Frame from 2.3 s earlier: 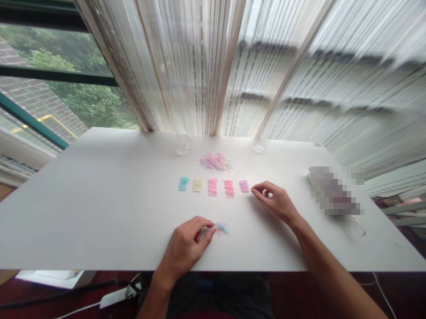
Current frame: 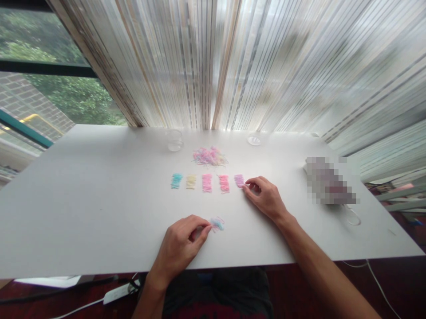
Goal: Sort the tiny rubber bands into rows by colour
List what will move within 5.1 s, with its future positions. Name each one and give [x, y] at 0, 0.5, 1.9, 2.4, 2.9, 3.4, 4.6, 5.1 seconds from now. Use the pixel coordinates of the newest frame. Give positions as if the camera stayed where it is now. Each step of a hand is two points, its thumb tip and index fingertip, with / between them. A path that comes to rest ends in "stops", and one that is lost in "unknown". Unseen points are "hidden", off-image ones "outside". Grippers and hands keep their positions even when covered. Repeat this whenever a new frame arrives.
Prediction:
pale yellow rubber band: hidden hidden [221, 161] [205, 192] [203, 192] [201, 192] [190, 188] hidden
left hand: [208, 227]/[209, 230] [205, 227]/[213, 219] [221, 162]/[221, 164] [200, 192]/[201, 193] [199, 195]/[200, 195] [195, 192]/[197, 193] [186, 188]/[187, 187] [211, 228]/[214, 219]
right hand: [245, 186]/[246, 186] [248, 189]/[247, 190] [223, 164]/[223, 159] [208, 192]/[209, 195] [208, 192]/[207, 196] [209, 192]/[208, 195] [213, 188]/[211, 191] [231, 221]/[231, 224]

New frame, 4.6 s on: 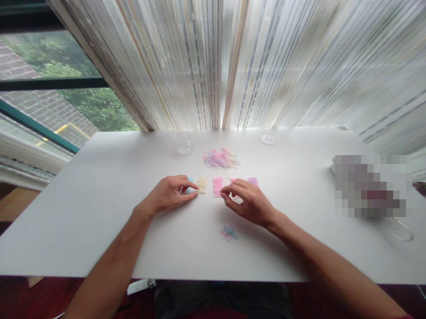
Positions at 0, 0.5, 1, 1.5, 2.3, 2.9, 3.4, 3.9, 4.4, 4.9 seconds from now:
teal rubber band: hidden hidden hidden [224, 226] [225, 217] [225, 209] stops
left hand: [196, 193]/[197, 191] [223, 236]/[227, 226] [220, 228]/[223, 231] [217, 223]/[220, 225] [220, 218]/[223, 217] [220, 211]/[223, 210] [219, 206]/[222, 207] [220, 210]/[224, 210] stops
right hand: [225, 194]/[222, 197] [245, 229]/[245, 233] [231, 238]/[231, 229] [231, 232]/[232, 229] [231, 216]/[231, 218] [233, 211]/[231, 214] stops

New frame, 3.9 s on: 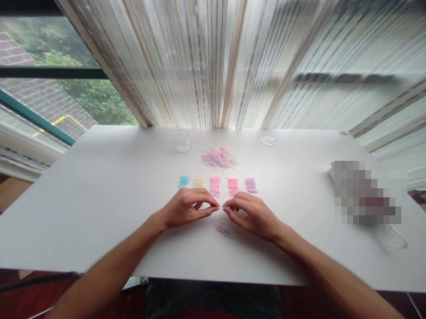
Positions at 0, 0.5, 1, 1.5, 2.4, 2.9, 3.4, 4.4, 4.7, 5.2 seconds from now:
teal rubber band: [221, 207] [220, 210] [221, 208] [221, 208] [182, 188] [182, 190] hidden hidden hidden hidden
left hand: [216, 209]/[219, 210] [216, 212]/[219, 210] [215, 209]/[218, 210] [216, 210]/[219, 209] [181, 188]/[179, 186] [179, 190]/[179, 187] [197, 199]/[193, 197] [190, 189]/[192, 190] [196, 189]/[197, 181] [195, 193]/[196, 174]

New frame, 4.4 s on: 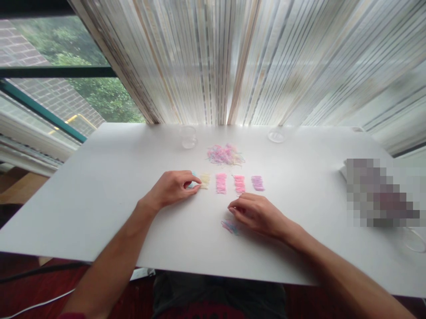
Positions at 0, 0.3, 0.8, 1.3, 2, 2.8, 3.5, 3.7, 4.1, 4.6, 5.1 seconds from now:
left hand: [196, 185]/[198, 186] [202, 186]/[203, 177] [201, 189]/[202, 171] [195, 183]/[196, 169] [195, 183]/[198, 177] [183, 170]/[190, 168] [185, 169]/[191, 166] [201, 180]/[205, 170] [203, 188]/[210, 172] [203, 187]/[210, 172] [195, 180]/[204, 170]

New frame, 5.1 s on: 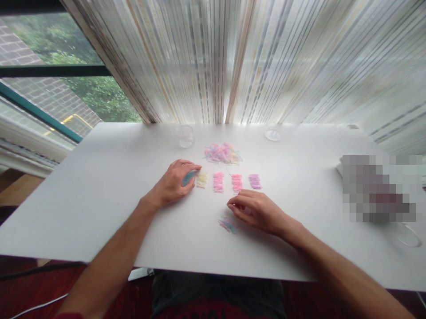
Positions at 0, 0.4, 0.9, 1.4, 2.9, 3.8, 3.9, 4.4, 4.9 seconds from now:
left hand: [192, 179]/[202, 169] [194, 178]/[202, 170] [195, 177]/[201, 169] [193, 174]/[200, 168] [198, 179]/[207, 167] [219, 189]/[224, 177] [220, 189]/[224, 177] [219, 189]/[220, 175] [219, 200]/[221, 200]
right hand: [232, 206]/[231, 211] [233, 206]/[230, 211] [233, 207]/[231, 211] [233, 207]/[230, 211] [233, 207]/[230, 211] [253, 177]/[249, 181] [252, 177]/[248, 178] [232, 197]/[232, 176] [235, 186]/[236, 174]

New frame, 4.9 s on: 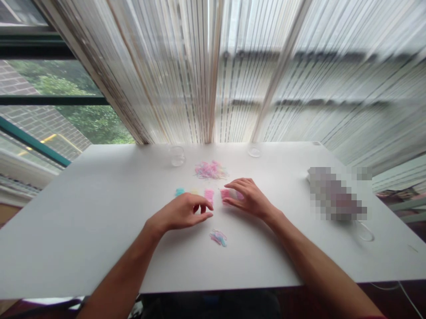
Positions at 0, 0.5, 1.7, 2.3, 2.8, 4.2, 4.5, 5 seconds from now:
pale yellow rubber band: hidden hidden [215, 217] [193, 200] [193, 201] hidden hidden hidden
left hand: [210, 214]/[212, 214] [210, 232]/[213, 235] [210, 219]/[213, 219] [190, 200]/[189, 201] [190, 200]/[189, 200] [193, 197]/[193, 196] [195, 198]/[196, 196] [193, 194]/[195, 194]
right hand: [224, 199]/[224, 189] [225, 230]/[224, 233] [223, 220]/[220, 224] stops

